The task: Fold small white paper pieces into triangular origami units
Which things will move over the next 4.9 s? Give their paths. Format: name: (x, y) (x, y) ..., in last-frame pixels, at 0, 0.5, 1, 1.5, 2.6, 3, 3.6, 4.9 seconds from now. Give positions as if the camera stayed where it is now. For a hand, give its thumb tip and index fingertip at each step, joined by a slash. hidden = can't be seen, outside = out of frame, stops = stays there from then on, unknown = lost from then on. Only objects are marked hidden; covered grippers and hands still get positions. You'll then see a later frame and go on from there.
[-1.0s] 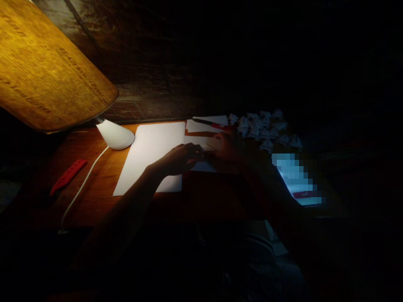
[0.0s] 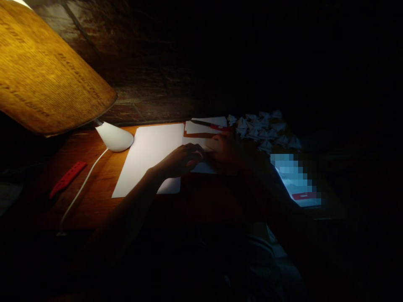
small white folded paper piece: (203, 154) (204, 154) (200, 151) (199, 149) (201, 143) stops
left hand: (196, 161)/(204, 164) (195, 161)/(204, 162) (197, 160)/(204, 161) (197, 160)/(203, 161) (198, 149)/(187, 142) (201, 148)/(195, 150) (203, 148)/(195, 156) (203, 147)/(193, 155)
right hand: (207, 155)/(212, 140) (206, 155)/(212, 140) (203, 154)/(207, 144) (202, 155)/(203, 144) (199, 148)/(203, 143) (196, 155)/(200, 151) (195, 158)/(201, 151) (196, 155)/(204, 155)

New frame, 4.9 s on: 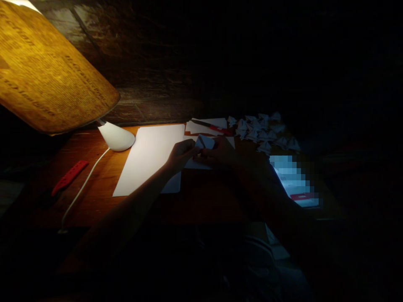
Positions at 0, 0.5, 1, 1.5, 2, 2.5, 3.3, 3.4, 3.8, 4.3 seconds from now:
small white folded paper piece: (204, 143) (203, 143) (200, 151) (199, 152) (202, 153) stops
left hand: (203, 147)/(193, 156) (204, 148)/(194, 156) (199, 148)/(190, 155) (197, 150)/(197, 148) (198, 154)/(204, 153) (200, 155)/(204, 155) (197, 156)/(204, 156) stops
right hand: (197, 155)/(204, 155) (199, 155)/(206, 155) (200, 142)/(201, 139) (207, 150)/(204, 147) (206, 150)/(205, 149) (207, 151)/(206, 151) (206, 151)/(206, 149) (207, 152)/(205, 149) (205, 154)/(205, 152) (206, 154)/(206, 153)

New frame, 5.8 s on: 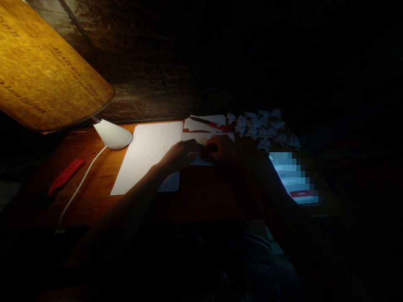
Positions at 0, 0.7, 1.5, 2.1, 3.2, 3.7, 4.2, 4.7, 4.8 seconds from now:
right hand: (204, 155)/(204, 153) (207, 153)/(204, 153) (207, 154)/(206, 154) (207, 154)/(206, 153) (208, 154)/(205, 155) (213, 153)/(203, 153) (215, 144)/(207, 146) (214, 149)/(207, 150) (213, 149)/(207, 151)

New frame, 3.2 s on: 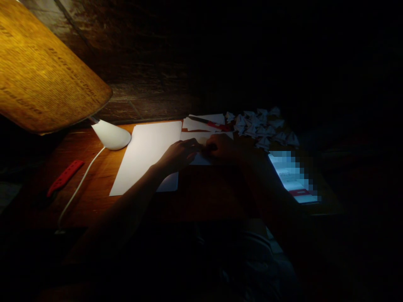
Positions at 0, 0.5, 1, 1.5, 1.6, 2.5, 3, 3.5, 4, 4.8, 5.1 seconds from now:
right hand: (207, 154)/(204, 154) (212, 153)/(203, 153) (213, 143)/(205, 146) (213, 148)/(206, 149) (212, 149)/(206, 150) (212, 149)/(206, 149) (211, 149)/(208, 152) (213, 150)/(208, 151) (211, 145)/(207, 147) (205, 149)/(204, 148) (207, 148)/(204, 147)

